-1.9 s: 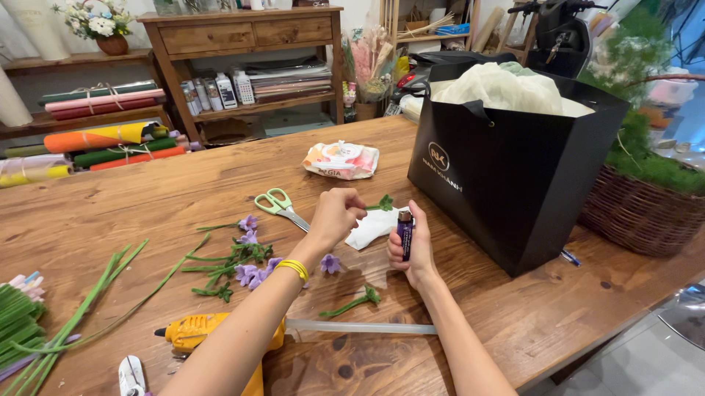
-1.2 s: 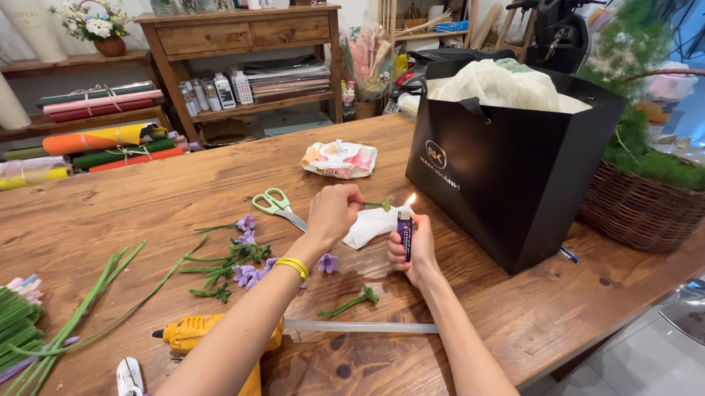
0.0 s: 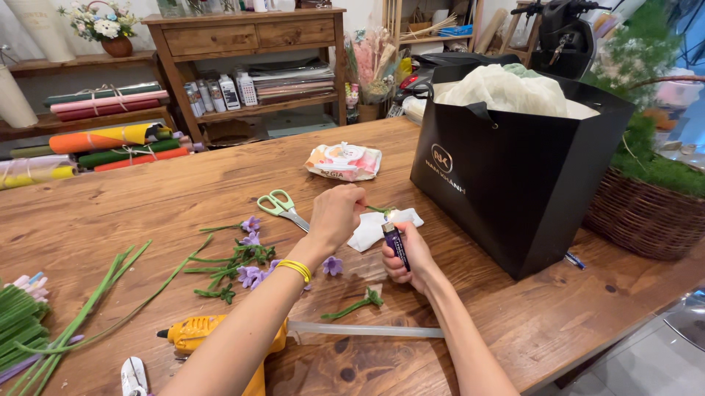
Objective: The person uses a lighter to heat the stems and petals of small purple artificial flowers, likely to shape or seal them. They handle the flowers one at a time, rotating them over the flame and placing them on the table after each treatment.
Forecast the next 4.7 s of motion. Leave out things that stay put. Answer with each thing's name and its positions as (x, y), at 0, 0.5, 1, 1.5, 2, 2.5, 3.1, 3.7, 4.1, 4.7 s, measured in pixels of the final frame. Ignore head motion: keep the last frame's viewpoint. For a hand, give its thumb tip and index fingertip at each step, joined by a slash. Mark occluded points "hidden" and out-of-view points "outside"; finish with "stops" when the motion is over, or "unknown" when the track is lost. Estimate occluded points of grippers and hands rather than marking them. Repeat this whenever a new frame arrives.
green stem with leafy tip: (379, 210) (379, 213) (374, 210) (373, 211) (376, 210) (375, 216) (376, 209) (395, 212) (383, 207) (382, 205)
left hand: (357, 206)/(359, 212) (357, 208)/(364, 213) (360, 212)/(363, 209) (362, 214)/(364, 209) (364, 213)/(366, 208) (361, 215)/(364, 212) (365, 208)/(367, 211) (387, 219)/(383, 225) (378, 205)/(373, 210) (371, 213)/(373, 220)
right hand: (396, 219)/(392, 251) (404, 218)/(397, 248) (396, 220)/(393, 253) (408, 218)/(400, 249) (394, 222)/(391, 254) (400, 219)/(395, 252) (410, 216)/(402, 250) (404, 218)/(395, 248) (407, 218)/(397, 248) (410, 207)/(399, 247)

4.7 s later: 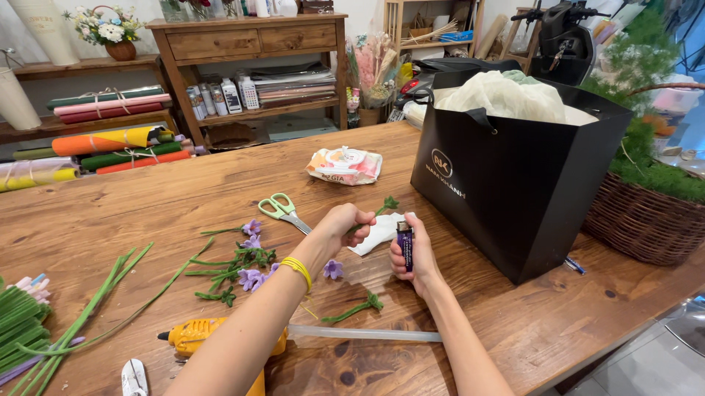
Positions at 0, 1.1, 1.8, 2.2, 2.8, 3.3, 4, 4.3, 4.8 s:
purple lighter: (405, 245) (405, 243) (408, 245) (409, 243) (412, 231) stops
green stem with leafy tip: (382, 208) (392, 215) (394, 211) (390, 210) (374, 221) (365, 227) (361, 226) (292, 236) (270, 242)
left hand: (371, 215)/(373, 223) (382, 222)/(382, 224) (375, 213)/(377, 216) (373, 215)/(374, 220) (363, 224)/(363, 224) (353, 226)/(353, 227) (347, 227)/(346, 227) (283, 232)/(278, 231) (358, 283)/(354, 279)
right hand: (410, 210)/(399, 250) (411, 220)/(399, 249) (411, 220)/(400, 247) (428, 210)/(398, 244) (404, 210)/(384, 214) (396, 219)/(377, 218) (398, 214)/(378, 215) (412, 206)/(388, 234) (421, 203)/(395, 236)

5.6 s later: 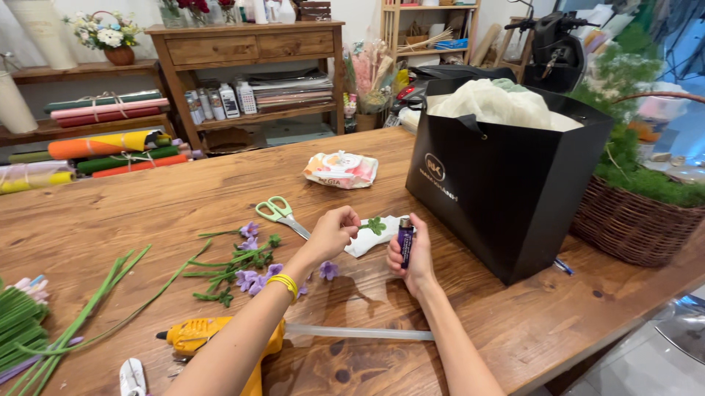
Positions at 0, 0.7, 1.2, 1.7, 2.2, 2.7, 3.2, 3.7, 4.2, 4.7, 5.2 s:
purple lighter: (405, 242) (402, 248) (400, 252) (393, 256) (396, 256) (398, 253) (394, 256) (403, 252) stops
green stem with leafy tip: (368, 227) (382, 216) (377, 214) (378, 215) (377, 214) (376, 216) (376, 216) (374, 213) (378, 209) (385, 219) (394, 219)
left hand: (357, 231)/(359, 228) (369, 214)/(371, 213) (363, 211)/(365, 210) (364, 213)/(366, 212) (364, 211)/(364, 211) (364, 214)/(365, 213) (365, 215)/(366, 215) (364, 215)/(364, 218) (368, 214)/(370, 211) (373, 220)/(376, 221) (376, 220)/(381, 228)
right hand: (415, 210)/(397, 248) (408, 223)/(396, 253) (403, 226)/(395, 257) (394, 230)/(390, 262) (396, 230)/(393, 262) (399, 228)/(395, 260) (393, 231)/(392, 263) (406, 227)/(399, 257) (416, 214)/(396, 256) (411, 222)/(400, 258) (406, 227)/(395, 256)

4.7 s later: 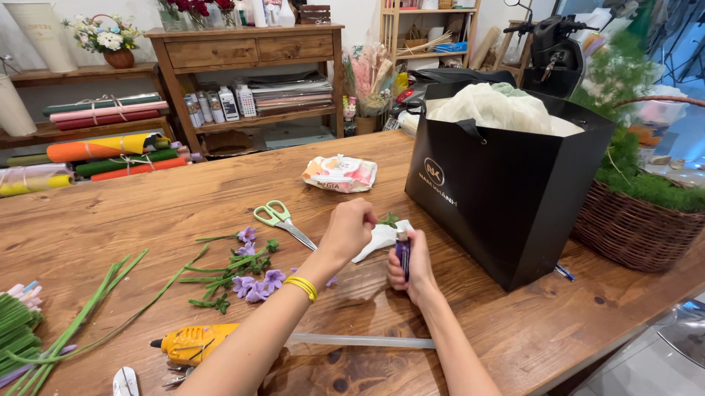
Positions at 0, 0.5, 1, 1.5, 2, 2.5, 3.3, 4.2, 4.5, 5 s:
purple lighter: (403, 254) (399, 255) (401, 253) (395, 256) (418, 238) (409, 237) (398, 239) (393, 249) stops
green stem with leafy tip: (382, 221) (391, 222) (388, 217) (383, 218) (379, 222) (374, 227) (259, 246) hidden hidden hidden
small purple artificial flower: hidden (319, 251) (319, 251) (319, 251) (319, 251) (319, 251) (319, 251) (330, 255) (341, 228) (370, 215)
left hand: (371, 222)/(374, 223) (374, 223)/(378, 230) (371, 219)/(376, 223) (374, 227)/(370, 225) (363, 231)/(368, 219) (364, 230)/(369, 224) (261, 242)/(260, 241) (327, 264)/(330, 252) (340, 233)/(346, 225) (366, 220)/(367, 207)
right hand: (409, 224)/(398, 260) (404, 229)/(393, 258) (406, 228)/(394, 257) (400, 230)/(389, 261) (440, 213)/(396, 229) (399, 220)/(382, 218) (380, 232)/(373, 233) (371, 239)/(375, 253) (406, 214)/(390, 254) (405, 216)/(395, 256)

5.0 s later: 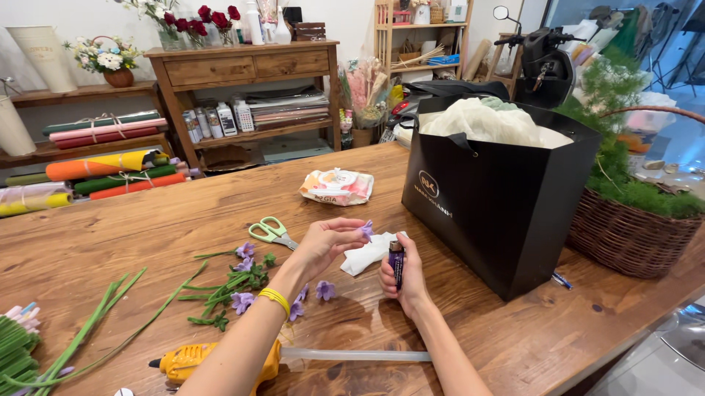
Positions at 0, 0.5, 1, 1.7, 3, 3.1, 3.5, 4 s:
purple lighter: (395, 264) (400, 260) (388, 269) (417, 253) (417, 254) (411, 255) (402, 259) (408, 256)
right hand: (402, 230)/(392, 271) (405, 235)/(395, 265) (388, 245)/(385, 278) (426, 233)/(410, 257) (431, 230)/(408, 256) (432, 227)/(402, 259) (414, 225)/(394, 265) (416, 235)/(402, 262)

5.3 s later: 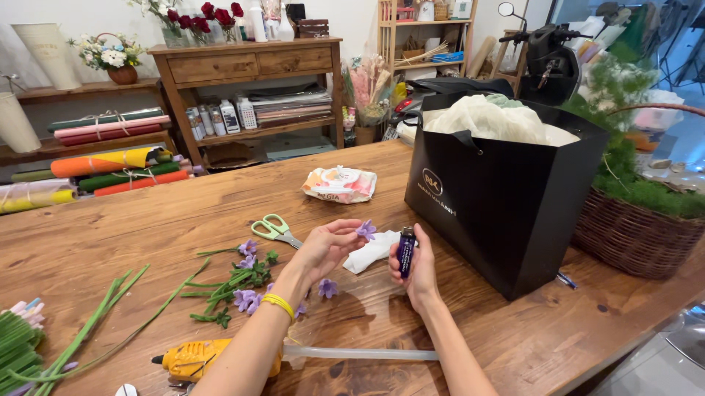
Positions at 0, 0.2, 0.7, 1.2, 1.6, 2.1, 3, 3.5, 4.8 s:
purple lighter: (405, 253) (405, 256) (406, 258) (392, 269) (401, 260) (402, 247) (406, 259) (385, 269) (396, 262)
left hand: (359, 235)/(361, 223) (359, 232)/(358, 225) (366, 242)/(362, 223) (364, 234)/(359, 219) (359, 237)/(357, 225) (369, 250)/(366, 226) (363, 230)/(359, 220) stops
right hand: (419, 222)/(391, 252) (419, 222)/(394, 261) (413, 234)/(401, 263) (392, 242)/(390, 276) (434, 226)/(390, 261) (381, 238)/(378, 235) (413, 235)/(402, 264) (384, 242)/(382, 276) (405, 225)/(390, 269)

